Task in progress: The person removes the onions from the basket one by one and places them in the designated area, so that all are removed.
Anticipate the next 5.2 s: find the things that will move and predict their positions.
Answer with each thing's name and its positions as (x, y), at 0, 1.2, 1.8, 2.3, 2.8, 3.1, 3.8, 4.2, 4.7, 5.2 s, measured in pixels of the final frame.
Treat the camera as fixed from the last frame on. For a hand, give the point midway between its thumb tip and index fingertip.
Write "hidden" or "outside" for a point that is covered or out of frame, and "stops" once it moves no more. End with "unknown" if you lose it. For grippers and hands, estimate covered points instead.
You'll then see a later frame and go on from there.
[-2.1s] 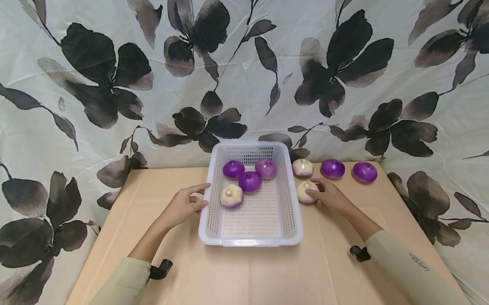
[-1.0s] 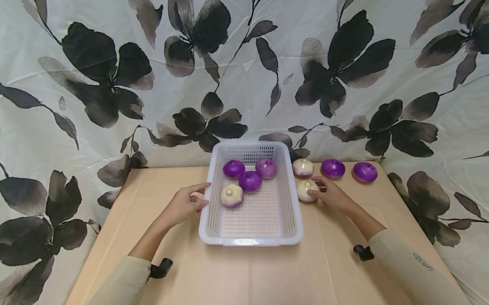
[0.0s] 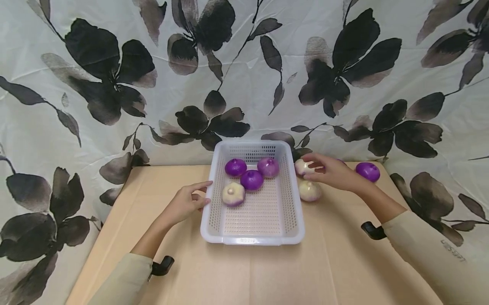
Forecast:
cream onion with purple base: (233, 194) (233, 194) (232, 194) (232, 197) (232, 200) (232, 204) (234, 198) (248, 186) (287, 178) (330, 174)
right hand: (302, 169) (238, 183) (227, 188) (229, 192) (229, 199) (226, 204) (227, 199) (241, 188) (283, 177) (329, 170)

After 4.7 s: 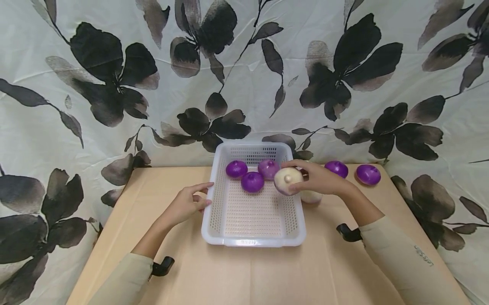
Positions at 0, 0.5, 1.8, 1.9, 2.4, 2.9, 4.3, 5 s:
cream onion with purple base: (288, 180) (331, 176) (344, 194) stops
right hand: (284, 179) (330, 173) (346, 188) (346, 188) (352, 180) (340, 156) (248, 165) (246, 182)

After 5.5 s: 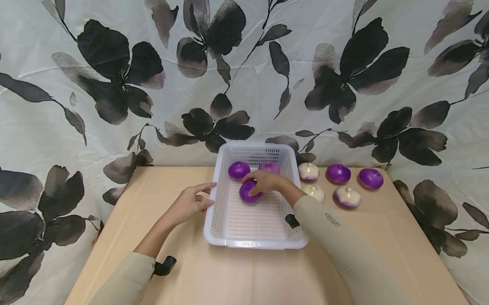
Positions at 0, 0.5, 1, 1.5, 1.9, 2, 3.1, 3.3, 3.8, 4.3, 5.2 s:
dark purple onion: (251, 191) (250, 192) (252, 186) (268, 179) (295, 181) (301, 182) (383, 194) (381, 200) stops
right hand: (244, 190) (241, 192) (244, 187) (260, 178) (290, 178) (295, 178) (381, 188) (381, 193) (381, 194) unknown

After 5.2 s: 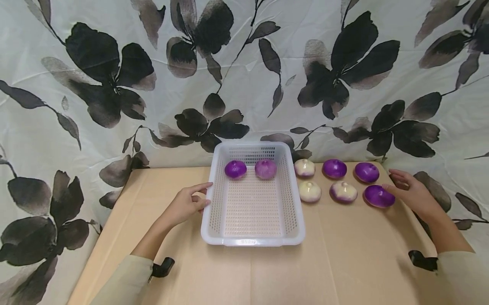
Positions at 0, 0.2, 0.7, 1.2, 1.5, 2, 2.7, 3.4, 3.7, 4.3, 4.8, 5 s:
light purple onion: (265, 169) (265, 169) (265, 169) (265, 169) (265, 169) (265, 169) (262, 170) (260, 171) (261, 167) (267, 152) (291, 154) (303, 162)
right hand: (388, 176) (379, 170) (329, 160) (290, 154) (272, 151) (261, 152) (259, 164) (255, 168) (255, 163) (261, 147) (286, 150) (297, 157)

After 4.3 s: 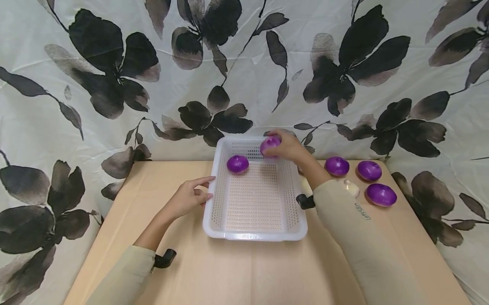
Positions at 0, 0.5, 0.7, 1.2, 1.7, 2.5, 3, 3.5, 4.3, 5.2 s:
light purple onion: (271, 147) (296, 150) (308, 158) (327, 187) (323, 214) (319, 219) (319, 222) stops
right hand: (265, 143) (290, 146) (302, 153) (319, 184) (316, 213) (315, 217) (316, 218) (316, 220) (321, 207) (263, 160)

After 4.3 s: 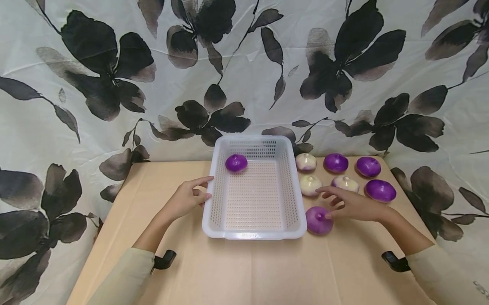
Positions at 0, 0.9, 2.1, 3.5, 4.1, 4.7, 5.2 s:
dark purple onion: (236, 164) (236, 164) (236, 164) (245, 153) (254, 148) (296, 166) (334, 188)
right hand: (320, 204) (261, 159) (238, 157) (241, 150) (249, 145) (293, 163) (331, 187)

